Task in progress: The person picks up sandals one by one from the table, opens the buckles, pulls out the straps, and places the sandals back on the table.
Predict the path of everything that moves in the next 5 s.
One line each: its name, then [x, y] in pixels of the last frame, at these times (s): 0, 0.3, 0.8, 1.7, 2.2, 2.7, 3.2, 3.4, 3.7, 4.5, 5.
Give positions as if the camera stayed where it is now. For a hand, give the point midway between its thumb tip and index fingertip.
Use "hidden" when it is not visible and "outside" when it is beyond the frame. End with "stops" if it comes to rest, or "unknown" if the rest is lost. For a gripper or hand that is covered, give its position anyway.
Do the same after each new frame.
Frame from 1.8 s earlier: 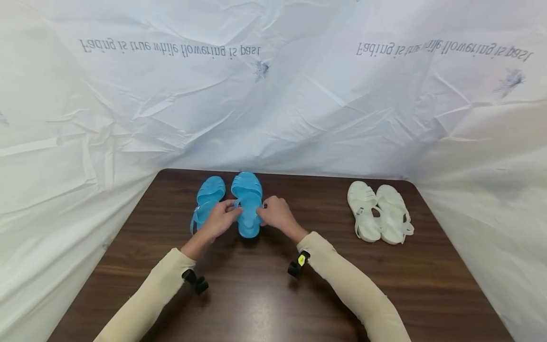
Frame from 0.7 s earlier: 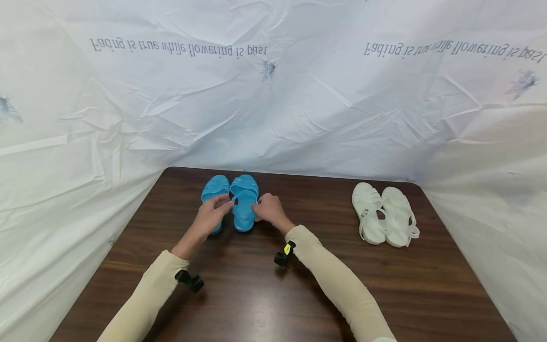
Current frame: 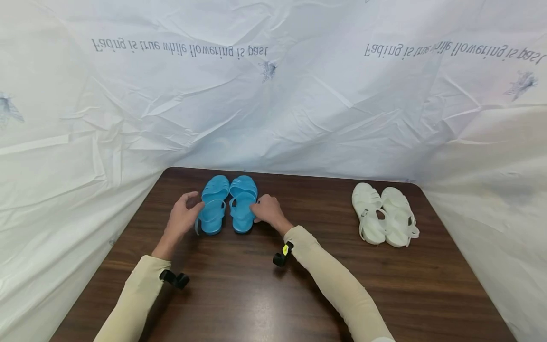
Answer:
blue jelly sandal: [213, 204] [213, 204] [214, 204] [213, 202] [208, 199] [224, 197] [244, 197] [250, 200] [261, 205] [286, 235] [289, 248]
left hand: [199, 198] [201, 205] [205, 207] [196, 202] [191, 198] [204, 195] [226, 199] [237, 206] [248, 212] [275, 242] [279, 255]
right hand: [257, 212] [254, 212] [250, 212] [252, 210] [254, 203] [241, 196] [245, 200] [254, 204] [264, 210] [291, 243] [294, 258]

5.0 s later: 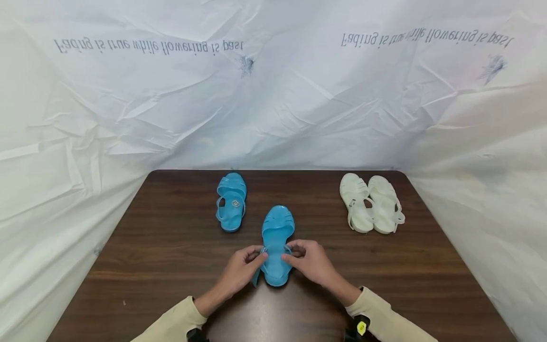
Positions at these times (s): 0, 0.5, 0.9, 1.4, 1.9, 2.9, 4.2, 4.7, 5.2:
left hand: [268, 253] [264, 260] [259, 268] [259, 268] [261, 266] [261, 266] [257, 264] [258, 263] [255, 267]
right hand: [284, 255] [286, 251] [264, 252] [262, 263] stops

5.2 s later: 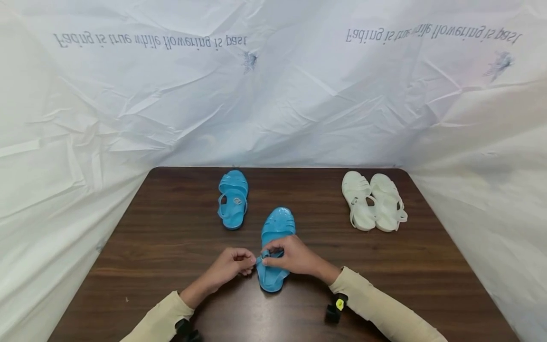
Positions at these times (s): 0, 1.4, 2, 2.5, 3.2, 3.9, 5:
left hand: [257, 264] [262, 260] [263, 265] [263, 265] [263, 259] [266, 261] [247, 248]
right hand: [262, 262] [262, 262] [262, 262] [262, 262] [264, 257] [270, 253] [270, 253]

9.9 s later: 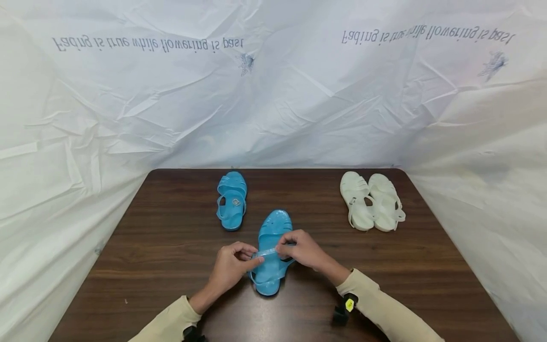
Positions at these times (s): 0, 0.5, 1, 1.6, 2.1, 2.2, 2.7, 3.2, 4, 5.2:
blue jelly sandal: [273, 252] [273, 253] [273, 253] [275, 254] [275, 254] [275, 253] [276, 253] [276, 254] [270, 243] [215, 207]
left hand: [262, 258] [262, 257] [263, 258] [262, 245] [257, 259] [258, 261] [263, 260] [267, 258] [258, 246] [198, 212]
right hand: [277, 253] [280, 251] [283, 248] [268, 243] [271, 248] [273, 249] [286, 256] [284, 265] [277, 255] [246, 212]

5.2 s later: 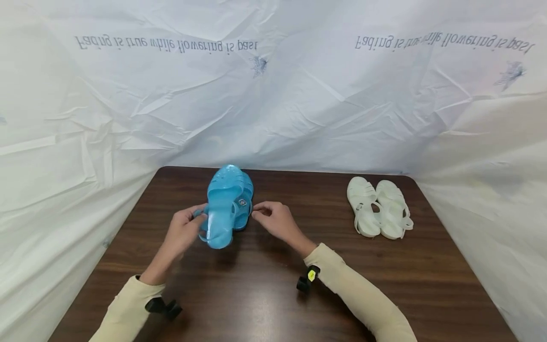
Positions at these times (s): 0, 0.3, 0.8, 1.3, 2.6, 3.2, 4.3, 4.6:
blue jelly sandal: [223, 206] [206, 197] [202, 198] [206, 202] [209, 201] stops
left hand: [207, 210] [189, 201] [186, 201] [191, 205] [197, 201] [196, 199] [267, 201] [289, 203]
right hand: [253, 212] [252, 207] [245, 209] [243, 213] [242, 214] [243, 214] [299, 196] [325, 191]

